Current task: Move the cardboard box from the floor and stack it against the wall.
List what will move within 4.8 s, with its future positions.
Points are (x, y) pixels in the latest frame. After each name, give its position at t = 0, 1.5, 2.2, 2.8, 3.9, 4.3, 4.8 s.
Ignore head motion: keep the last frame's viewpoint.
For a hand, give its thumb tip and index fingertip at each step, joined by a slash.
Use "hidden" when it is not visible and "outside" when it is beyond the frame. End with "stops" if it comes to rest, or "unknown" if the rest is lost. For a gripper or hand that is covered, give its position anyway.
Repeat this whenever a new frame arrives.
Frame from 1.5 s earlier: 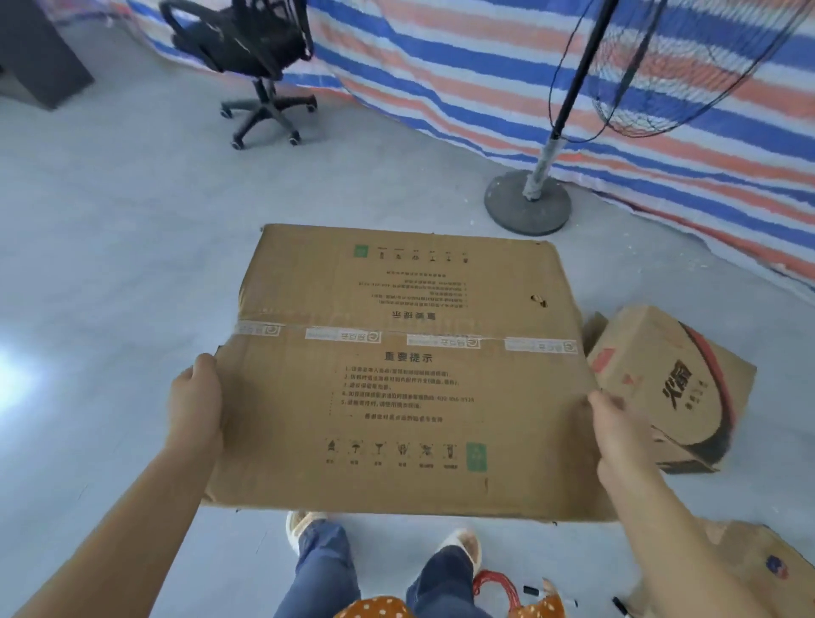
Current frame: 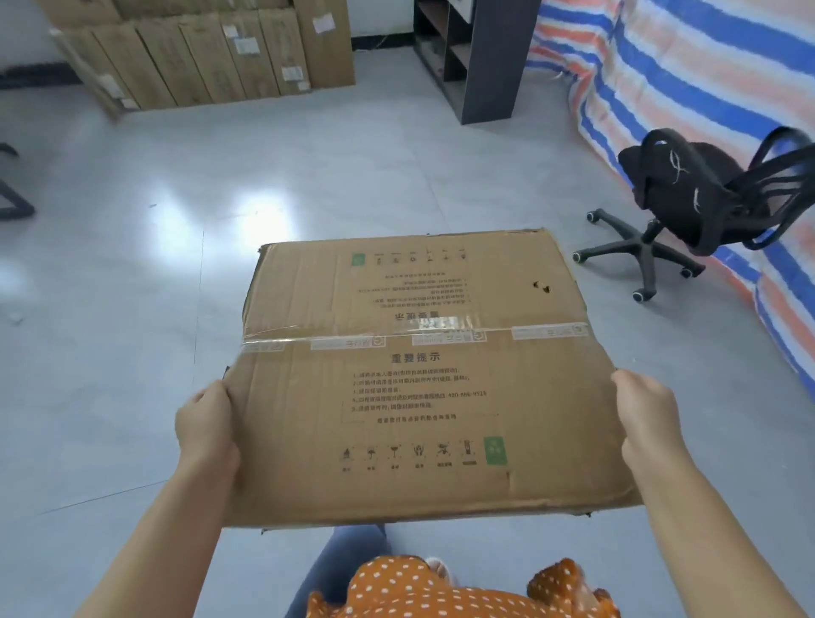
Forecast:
large flat taped cardboard box: (420, 376) (235, 51) outside outside outside outside outside
left hand: (223, 396)/(218, 402) (124, 63)/(128, 62) outside outside outside outside outside
right hand: (617, 383)/(610, 388) (327, 31)/(334, 44) outside/(263, 4) outside outside outside outside

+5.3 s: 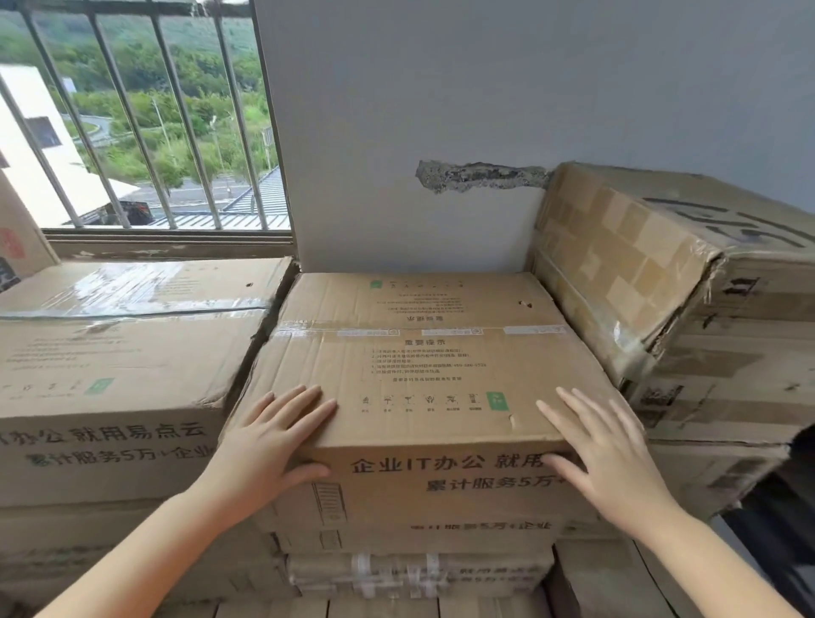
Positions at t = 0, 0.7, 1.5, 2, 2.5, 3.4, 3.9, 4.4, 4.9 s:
large flat taped cardboard box: (427, 389) (426, 367) (376, 415) (376, 415) hidden hidden hidden hidden hidden
left hand: (337, 458)/(323, 417) (341, 423)/(341, 360) outside outside unknown
right hand: (541, 446)/(538, 405) (520, 424)/(523, 372) outside unknown

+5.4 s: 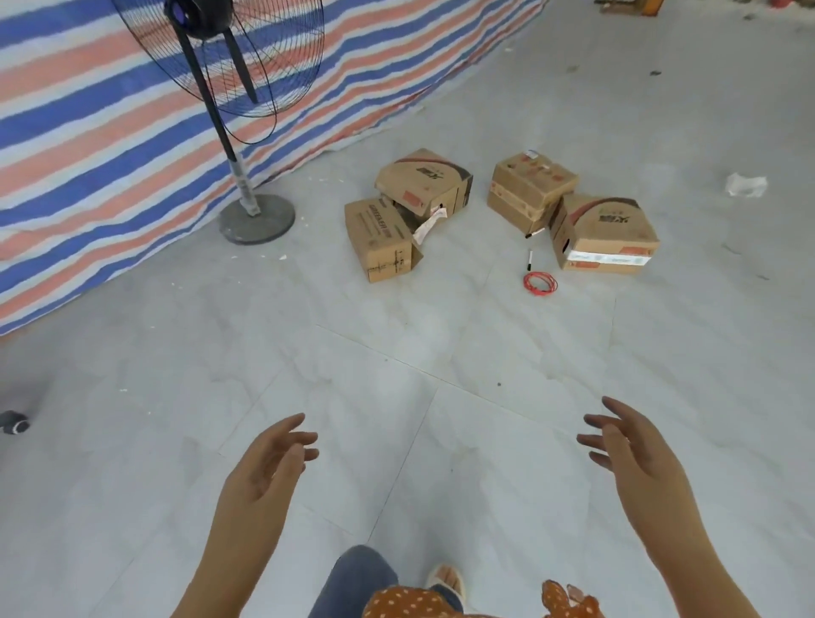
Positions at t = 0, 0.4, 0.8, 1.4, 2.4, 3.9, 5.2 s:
narrow GREENER cardboard box: (379, 238) (379, 238) (379, 238) (379, 238) (377, 242) (288, 244) outside
left hand: (295, 450)/(309, 422) (305, 285)/(315, 270) (320, 144)/(328, 132) (356, 137)/(357, 131) (360, 241)/(359, 249) (329, 231)/(324, 224) outside
right hand: (611, 428)/(599, 401) (526, 284)/(518, 269) (472, 170)/(467, 164) (447, 126)/(441, 128) (396, 231)/(397, 235) (293, 161)/(275, 175) outside

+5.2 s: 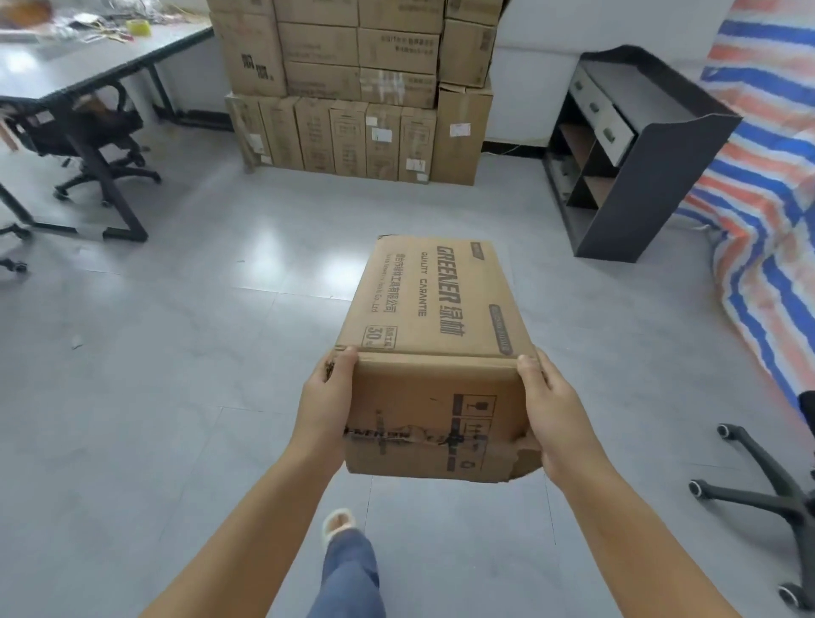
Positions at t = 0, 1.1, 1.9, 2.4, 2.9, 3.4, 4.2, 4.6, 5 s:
narrow GREENER cardboard box: (439, 354) (412, 81) outside outside outside outside outside stops
left hand: (348, 345)/(364, 346) (374, 93)/(381, 92) outside outside outside outside outside outside outside
right hand: (526, 349)/(516, 333) (446, 90)/(439, 86) outside outside outside outside outside outside outside

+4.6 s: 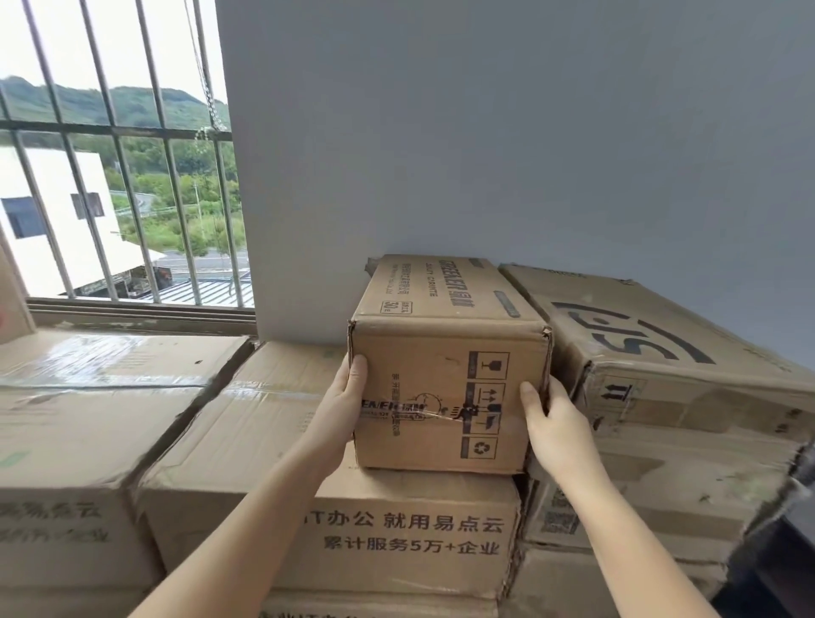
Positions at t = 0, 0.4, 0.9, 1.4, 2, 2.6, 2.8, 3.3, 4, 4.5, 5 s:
narrow GREENER cardboard box: (446, 359) (446, 362) (436, 383) (436, 383) hidden hidden hidden hidden hidden hidden hidden
left hand: (358, 348)/(367, 338) (344, 385)/(338, 360) outside/(339, 577) outside unknown
right hand: (524, 381)/(529, 369) (546, 436)/(561, 391) outside unknown

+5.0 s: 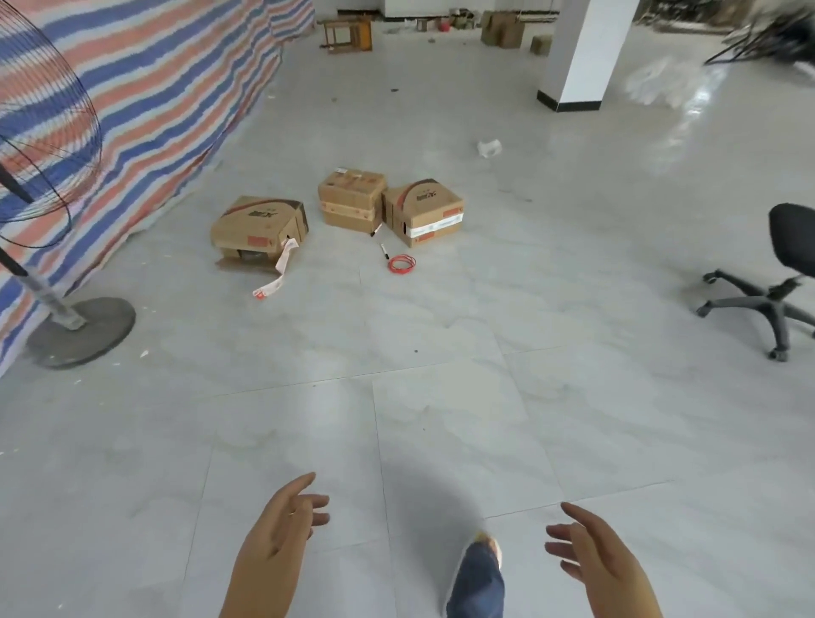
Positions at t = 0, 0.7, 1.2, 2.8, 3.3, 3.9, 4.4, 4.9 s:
Micro-ATX cardboard box with red-black arc and white tape: (425, 212) (425, 212) (425, 212) (425, 212) (426, 216) (424, 168) (441, 124) (444, 124)
left hand: (305, 506)/(324, 481) (420, 256)/(425, 252) (429, 152)/(435, 147) (421, 170)/(419, 174) unknown
right hand: (572, 537)/(551, 515) (560, 254)/(550, 247) (530, 177)/(523, 173) (469, 159)/(466, 163) (456, 197)/(454, 202) (452, 140)/(452, 146) (469, 90)/(468, 96) (462, 77)/(463, 82)

